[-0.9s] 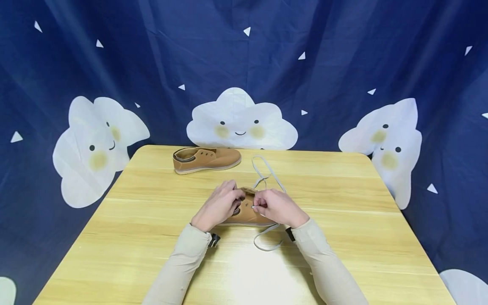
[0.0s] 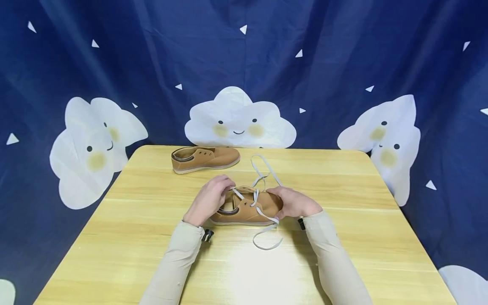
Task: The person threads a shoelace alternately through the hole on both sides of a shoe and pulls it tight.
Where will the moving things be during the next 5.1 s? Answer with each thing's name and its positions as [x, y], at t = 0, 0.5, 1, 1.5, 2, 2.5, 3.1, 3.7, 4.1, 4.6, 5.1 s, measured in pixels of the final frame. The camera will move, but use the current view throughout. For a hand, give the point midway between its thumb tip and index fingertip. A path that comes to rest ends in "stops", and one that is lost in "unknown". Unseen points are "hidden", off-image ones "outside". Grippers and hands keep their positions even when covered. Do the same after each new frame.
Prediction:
light gray shoelace: [265, 218] [265, 218] [263, 215] [269, 215] [264, 192] [258, 195] [259, 190] [263, 192] [271, 204] [269, 203] [267, 203]
left hand: [230, 188] [230, 188] [232, 182] [251, 195] [260, 208] [259, 198] [260, 196] [262, 197] [247, 190] [244, 195] [243, 196]
right hand: [269, 206] [269, 204] [265, 222] [256, 203] [260, 179] [256, 181] [261, 180] [266, 181] [261, 177] [255, 180] [252, 182]

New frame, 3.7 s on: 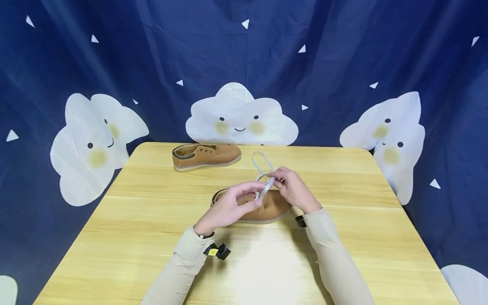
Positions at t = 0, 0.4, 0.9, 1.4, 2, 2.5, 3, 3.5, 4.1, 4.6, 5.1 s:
light gray shoelace: [265, 191] [273, 202] [270, 202] [268, 201] [266, 202] [266, 203] [258, 201] [258, 202] [255, 201] [254, 201] [251, 202]
left hand: [264, 196] [249, 189] [245, 193] [245, 194] [253, 195] [253, 199] [250, 224] [246, 227] [244, 230] [243, 232] [244, 237]
right hand: [268, 180] [263, 175] [257, 178] [253, 181] [254, 182] [272, 199] [269, 194] [266, 191] [264, 186] [264, 185] [259, 185]

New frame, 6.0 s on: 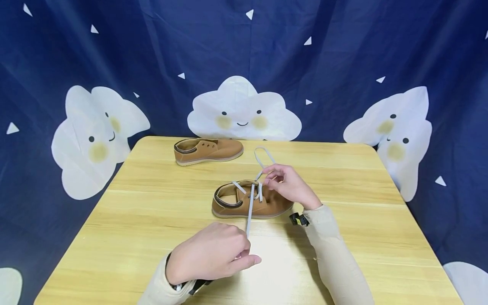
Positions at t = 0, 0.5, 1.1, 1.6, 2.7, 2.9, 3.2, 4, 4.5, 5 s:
light gray shoelace: [251, 205] [248, 207] [246, 206] [246, 205] [258, 190] [259, 191] [259, 192] [258, 198] stops
left hand: [243, 264] [237, 267] [230, 261] [231, 252] [244, 198] stops
right hand: [262, 179] [264, 191] [265, 193] [254, 184] [260, 182] [259, 182] [258, 182] [255, 195] stops

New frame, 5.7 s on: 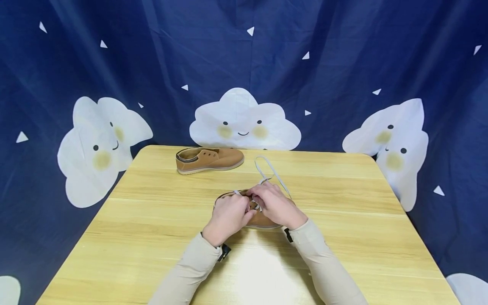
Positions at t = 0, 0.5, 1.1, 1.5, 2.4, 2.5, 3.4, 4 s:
left hand: [248, 214] [243, 216] [245, 213] [247, 219] [245, 218] [246, 217] [246, 214] [244, 226]
right hand: [250, 198] [261, 195] [264, 211] [267, 210] [268, 212] [268, 214] [250, 205] [252, 198]

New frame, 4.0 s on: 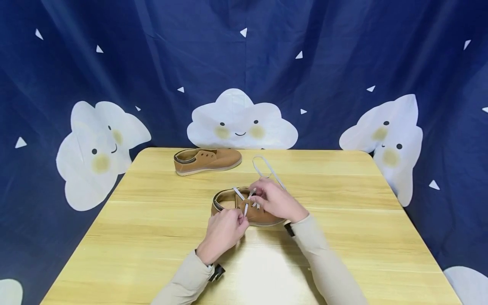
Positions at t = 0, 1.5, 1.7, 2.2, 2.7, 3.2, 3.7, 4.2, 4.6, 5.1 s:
light gray shoelace: [247, 206] [245, 216] [245, 216] [245, 211] [244, 210] [244, 211] [244, 211] [244, 201] [248, 203] [248, 206]
left hand: [241, 225] [221, 259] [234, 231] [246, 223] [242, 224] [232, 226] [214, 197] [219, 196] [239, 187] [245, 188]
right hand: [249, 197] [263, 200] [256, 190] [247, 200] [248, 199] [240, 186] [233, 192] [228, 169] [247, 173] [251, 196]

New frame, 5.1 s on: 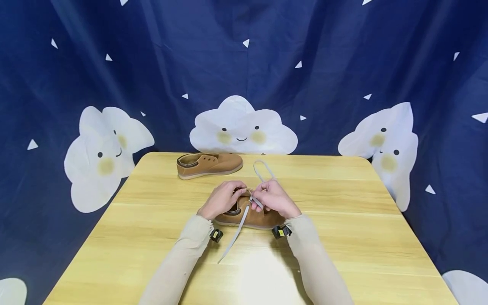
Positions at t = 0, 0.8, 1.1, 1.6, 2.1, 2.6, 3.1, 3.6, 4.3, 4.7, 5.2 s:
left hand: [246, 191] [244, 191] [244, 190] [243, 187] [246, 187] [239, 178] [226, 164] [233, 177] [249, 185] [246, 184] [242, 187]
right hand: [251, 198] [248, 196] [248, 196] [252, 191] [264, 204] [263, 212] stops

